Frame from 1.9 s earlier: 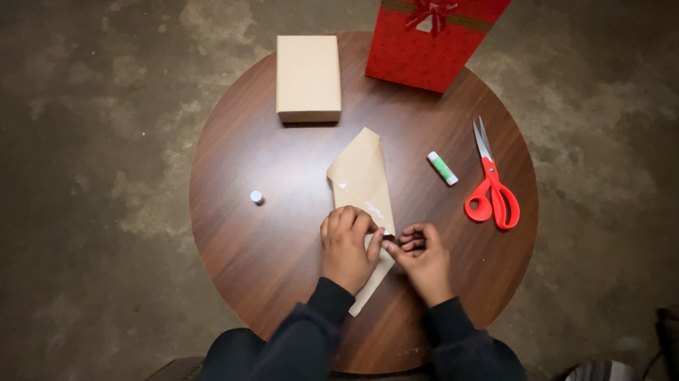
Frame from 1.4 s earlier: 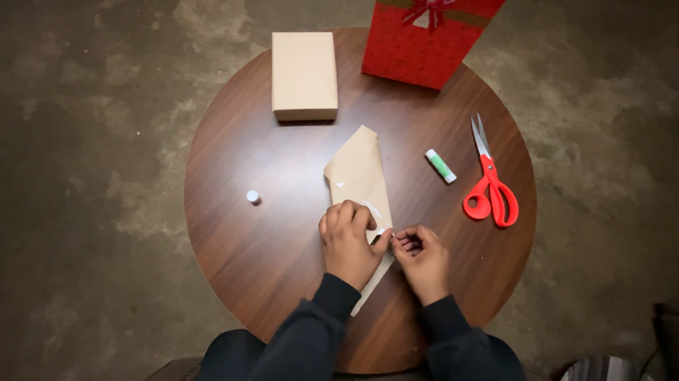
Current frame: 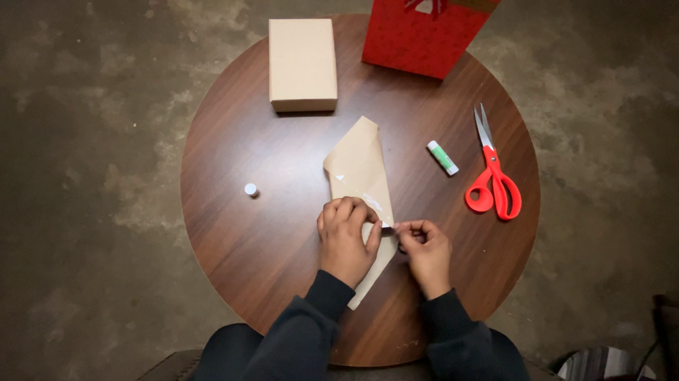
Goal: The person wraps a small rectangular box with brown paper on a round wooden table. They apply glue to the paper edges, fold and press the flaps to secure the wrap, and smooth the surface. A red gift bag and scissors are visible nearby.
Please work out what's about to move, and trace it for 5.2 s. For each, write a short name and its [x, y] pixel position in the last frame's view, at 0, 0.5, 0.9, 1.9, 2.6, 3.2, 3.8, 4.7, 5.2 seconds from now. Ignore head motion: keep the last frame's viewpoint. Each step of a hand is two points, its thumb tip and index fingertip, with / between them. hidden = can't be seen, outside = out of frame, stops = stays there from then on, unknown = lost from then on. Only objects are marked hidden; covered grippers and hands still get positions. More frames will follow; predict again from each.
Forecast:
small box wrapped in brown paper: [361, 196] [357, 184] [352, 173] stops
left hand: [379, 223]/[373, 221] [385, 208]/[370, 200] [378, 197]/[365, 189] [379, 195]/[366, 192] [375, 194]/[367, 191] [381, 199]/[367, 192] [379, 201]/[366, 190] stops
right hand: [403, 228]/[401, 228] [404, 220]/[402, 218] [394, 205]/[396, 204] [386, 205]/[390, 206] [387, 206]/[390, 208] [390, 207]/[393, 207] [394, 207]/[393, 207] stops

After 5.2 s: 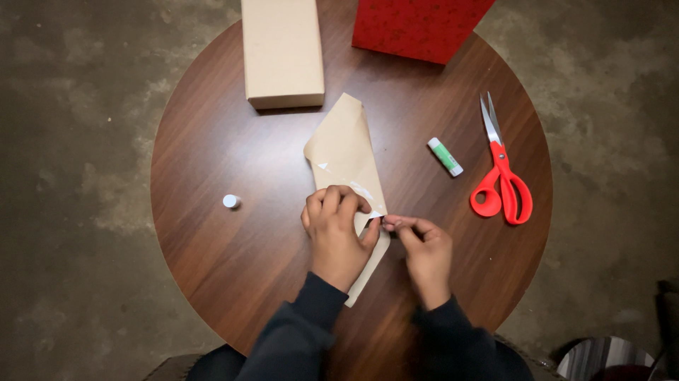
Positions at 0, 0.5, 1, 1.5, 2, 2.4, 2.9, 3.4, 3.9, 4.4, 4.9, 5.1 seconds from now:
right hand: [400, 222]/[392, 220] [391, 253]/[385, 219] [391, 254]/[387, 215] [400, 231]/[405, 211] [390, 238]/[390, 215] [397, 246]/[389, 216] [397, 242]/[391, 213] [396, 246]/[384, 216] [393, 244]/[391, 215] [376, 237]/[384, 218] [372, 243]/[375, 224] [383, 237]/[383, 222]

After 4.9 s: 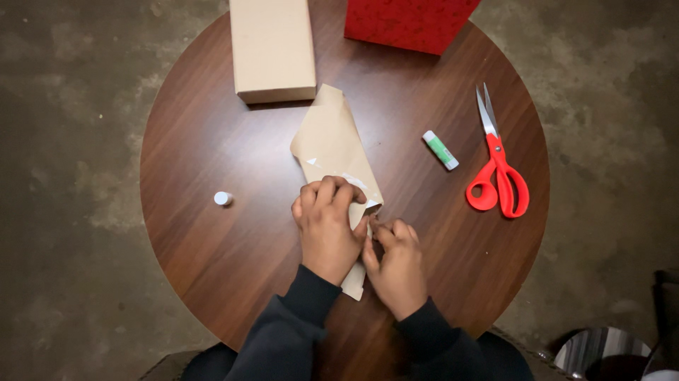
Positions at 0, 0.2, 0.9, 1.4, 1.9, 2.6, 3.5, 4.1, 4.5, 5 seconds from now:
left hand: [365, 218]/[361, 201] [363, 221]/[362, 202] [362, 220]/[360, 201] [347, 207]/[361, 200] [345, 212]/[361, 202] [346, 212]/[358, 203] [370, 217]/[359, 200] stops
right hand: [368, 240]/[371, 220] [379, 233]/[378, 218] [375, 251]/[374, 215] [377, 257]/[370, 224] [378, 262]/[359, 230] [384, 223]/[403, 209] [388, 226]/[379, 211] [391, 229]/[404, 227] [381, 232]/[382, 221] [375, 237]/[375, 224]

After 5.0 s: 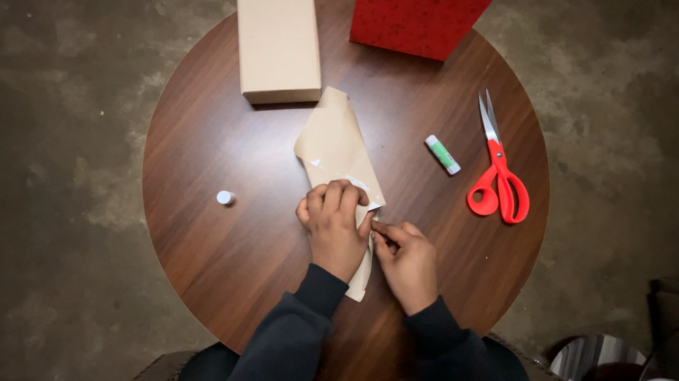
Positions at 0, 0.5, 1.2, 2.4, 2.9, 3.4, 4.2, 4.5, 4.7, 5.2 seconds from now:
small box wrapped in brown paper: [344, 180] [343, 180] [341, 180] [354, 191] [348, 187] [345, 188] [350, 192] stops
left hand: [369, 214]/[364, 202] [369, 215]/[363, 203] [373, 220]/[361, 203] [313, 225]/[308, 217] [311, 225]/[305, 224] [310, 244]/[290, 232] [314, 244]/[305, 236] [312, 245]/[308, 244] [306, 255]/[300, 257] [318, 262]/[294, 244]
right hand: [376, 236]/[377, 224] [367, 259]/[376, 265] [396, 218]/[398, 212] [380, 218]/[390, 205] [319, 218]/[310, 206] [320, 226]/[316, 215] [324, 227]/[307, 214] [318, 225]/[307, 215] [316, 223]/[308, 214] [330, 242]/[330, 234]

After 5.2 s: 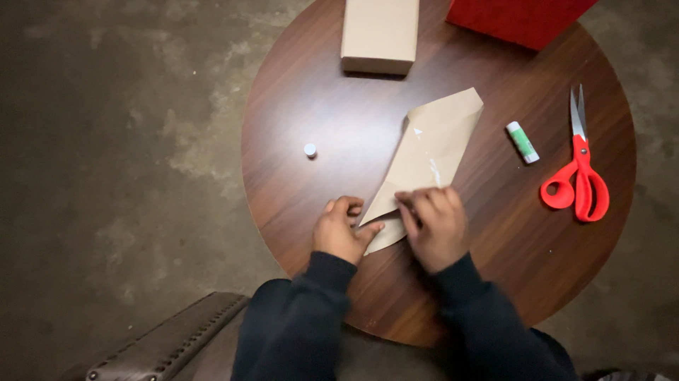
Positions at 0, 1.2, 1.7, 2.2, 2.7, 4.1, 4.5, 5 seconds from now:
left hand: [381, 225]/[359, 205] [382, 207]/[386, 201] [391, 206]/[403, 190] [405, 199]/[407, 197] [409, 205]/[417, 186] [420, 204]/[430, 183] stops
right hand: [399, 202]/[402, 194] [388, 230]/[401, 199] [419, 226]/[423, 203] [421, 224]/[428, 214] [416, 224]/[426, 206] [429, 201]/[444, 198] [433, 201]/[444, 197] [435, 196]/[452, 196]

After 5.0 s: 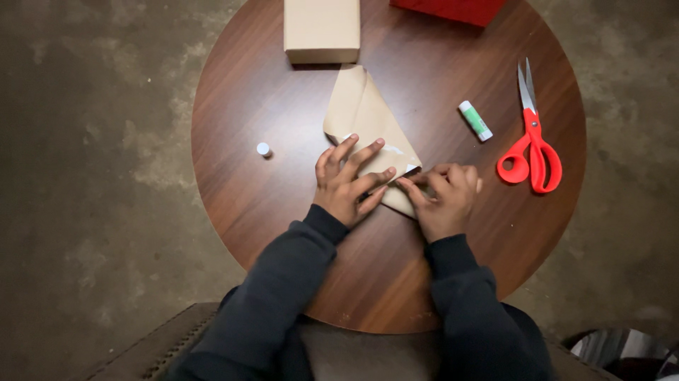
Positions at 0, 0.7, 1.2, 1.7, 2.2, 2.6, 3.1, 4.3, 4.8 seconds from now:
small box wrapped in brown paper: [375, 147] [374, 148] [373, 148] [373, 148] [373, 148] [371, 144] [378, 138] [414, 146] [409, 148]
green and white glue stick: [475, 121] [475, 121] [475, 121] [475, 121] [475, 121] [475, 121] [475, 121] [500, 125] [454, 154]
left hand: [384, 188]/[389, 173] [383, 189]/[389, 175] [381, 190]/[389, 175] [381, 192]/[389, 178] [380, 192]/[391, 173] [350, 209]/[342, 173] [360, 197]/[350, 161] [356, 210]/[372, 195] [337, 197]/[369, 184]
right hand: [399, 183]/[415, 182] [411, 179]/[419, 176] [414, 190]/[429, 176] [414, 176]/[424, 176] [406, 176]/[417, 172] [391, 204]/[406, 186] [375, 216]/[377, 201] [498, 136]/[513, 119] [465, 152]/[452, 141]

